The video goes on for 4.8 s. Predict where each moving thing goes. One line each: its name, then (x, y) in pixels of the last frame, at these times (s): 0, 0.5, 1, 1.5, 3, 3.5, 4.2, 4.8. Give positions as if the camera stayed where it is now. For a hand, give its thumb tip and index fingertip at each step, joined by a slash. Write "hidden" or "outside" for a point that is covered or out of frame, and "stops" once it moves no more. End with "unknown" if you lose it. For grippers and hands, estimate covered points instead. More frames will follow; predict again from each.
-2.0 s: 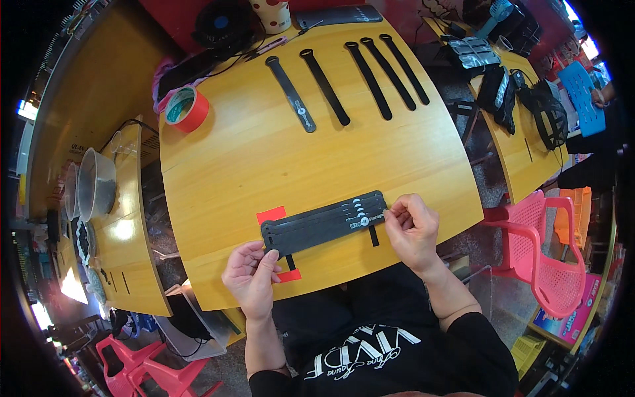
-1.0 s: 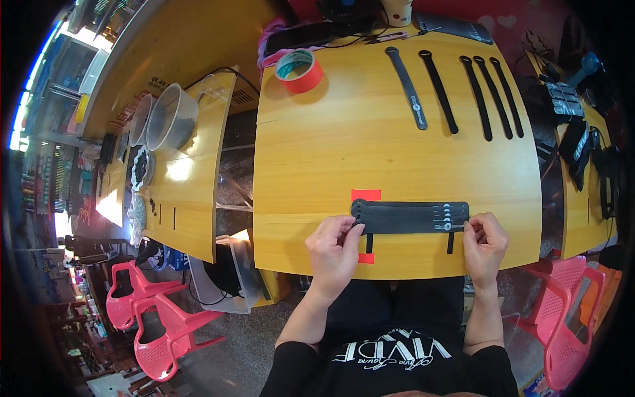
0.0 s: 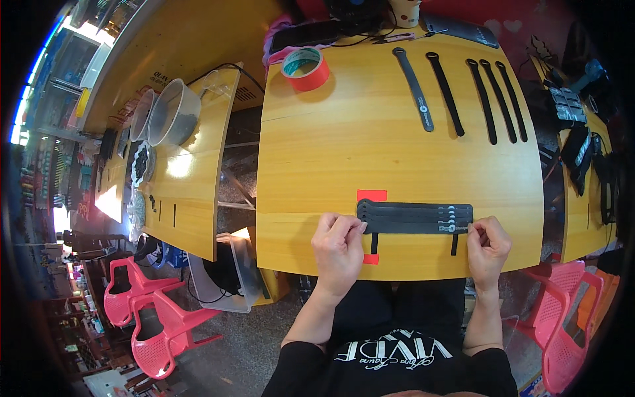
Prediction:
dark gray hook-and-loop cable strap: (415, 88) (415, 88) (415, 88) (398, 90) (418, 237) stops
left hand: (356, 224)/(353, 221) (391, 258)/(370, 215) (377, 257)/(359, 222) (348, 264)/(343, 247) (354, 236)/(344, 226) stops
right hand: (475, 227)/(476, 230) (411, 261)/(430, 225) (439, 160)/(444, 144) (409, 122)/(409, 112) (469, 238)/(472, 231) (467, 235)/(475, 235) stops

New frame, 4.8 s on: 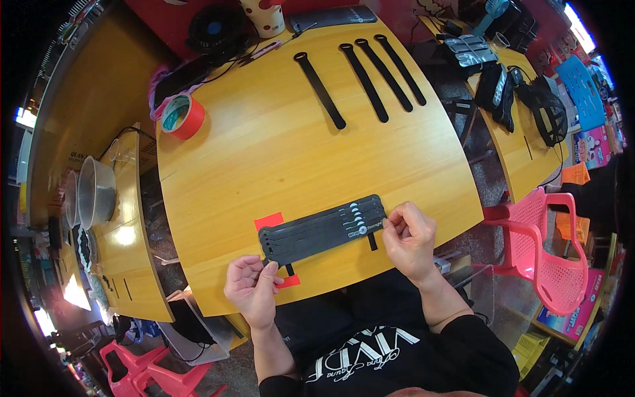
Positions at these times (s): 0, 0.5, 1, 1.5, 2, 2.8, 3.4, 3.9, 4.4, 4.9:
dark gray hook-and-loop cable strap: (320, 89) (320, 89) (320, 89) (320, 89) (320, 89) (266, 113) (349, 303) (329, 256) (329, 250) (328, 247)
left hand: (271, 263)/(257, 258) (271, 262)/(260, 260) (278, 254)/(272, 257) (275, 255)/(270, 257) (291, 266)/(281, 249) (246, 272)/(233, 264) (303, 307)/(300, 306) (273, 270)/(266, 260) stops

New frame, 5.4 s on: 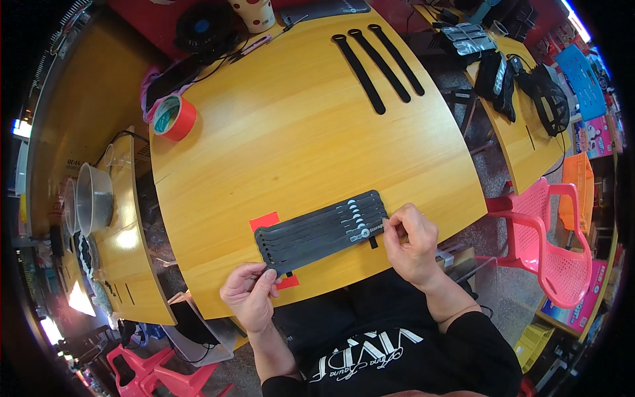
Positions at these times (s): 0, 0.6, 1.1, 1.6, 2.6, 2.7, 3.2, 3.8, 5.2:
dark gray hook-and-loop cable strap: (361, 73) (361, 73) (361, 73) (361, 73) (361, 73) (361, 73) (361, 73) (361, 73) (360, 306)
left hand: (270, 272)/(260, 264) (271, 271)/(262, 263) (276, 267)/(269, 262) (278, 256)/(270, 254) (269, 258)/(264, 257) (266, 261)/(262, 255) (284, 262)/(278, 250) (279, 261)/(272, 253) (327, 315)/(325, 315)
right hand: (390, 225)/(394, 226) (390, 223)/(393, 224) (391, 218)/(395, 219) (392, 216)/(397, 219) (394, 215)/(398, 219) (393, 213)/(397, 217) (303, 300)/(296, 265) (373, 258)/(389, 218) (410, 314)/(403, 314)

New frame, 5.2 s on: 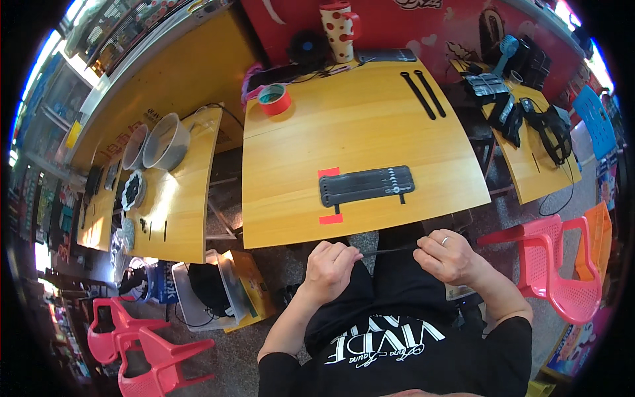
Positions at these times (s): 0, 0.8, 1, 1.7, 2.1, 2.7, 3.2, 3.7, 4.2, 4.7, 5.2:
dark gray hook-and-loop cable strap: (386, 251) (378, 216) (370, 203) stops
left hand: (356, 259)/(356, 255) (330, 227)/(329, 215) (320, 214)/(317, 204) (318, 217)/(312, 211) unknown
right hand: (426, 262)/(421, 253) (425, 209)/(426, 204) (420, 199)/(416, 193) (416, 200)/(418, 188) (416, 199)/(417, 188) (415, 200)/(417, 189) (413, 199)/(413, 189) (420, 197)/(419, 188) (423, 198)/(420, 189) (418, 195)/(418, 191) (418, 210)/(422, 190)

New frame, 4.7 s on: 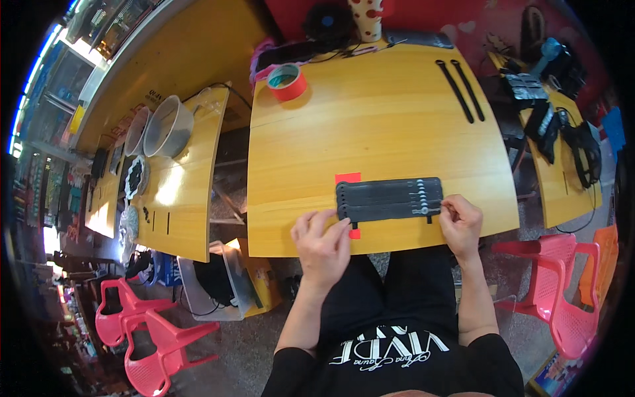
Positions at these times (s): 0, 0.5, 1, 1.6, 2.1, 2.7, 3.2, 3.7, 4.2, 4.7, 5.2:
dark gray hook-and-loop cable strap: (457, 90) (457, 90) (431, 95) (415, 303) (406, 258) (394, 221) stops
left hand: (343, 231)/(341, 219) (326, 222)/(326, 214) (327, 206)/(324, 200) (384, 291)/(385, 280) (345, 261)/(347, 261) (336, 229)/(335, 225) (337, 235)/(336, 231) (337, 237)/(337, 232) (338, 236)/(337, 232) (344, 231)/(343, 228) (348, 228)/(348, 224)
right hand: (446, 208)/(446, 205) (443, 227)/(451, 205) (439, 122)/(438, 117) (445, 308)/(442, 305) (461, 247)/(461, 247) (444, 216)/(449, 213) stops

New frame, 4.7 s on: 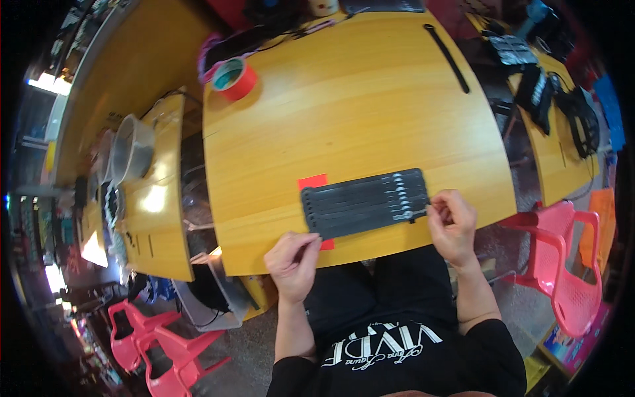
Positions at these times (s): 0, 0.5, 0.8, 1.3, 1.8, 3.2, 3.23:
dark gray hook-and-loop cable strap: (449, 58) (449, 58) (449, 58) (449, 58) (449, 58) (445, 52) (438, 52)
left hand: (316, 239)/(314, 237) (320, 235)/(319, 231) (322, 236)/(321, 233) (321, 236)/(321, 233) (321, 236)/(321, 231) (291, 213)/(280, 201) (292, 212)/(281, 201)
right hand: (432, 207)/(436, 203) (433, 205)/(437, 203) (435, 207)/(438, 205) (435, 206)/(439, 205) (437, 206)/(440, 207) (454, 83)/(456, 79) (453, 83)/(454, 79)

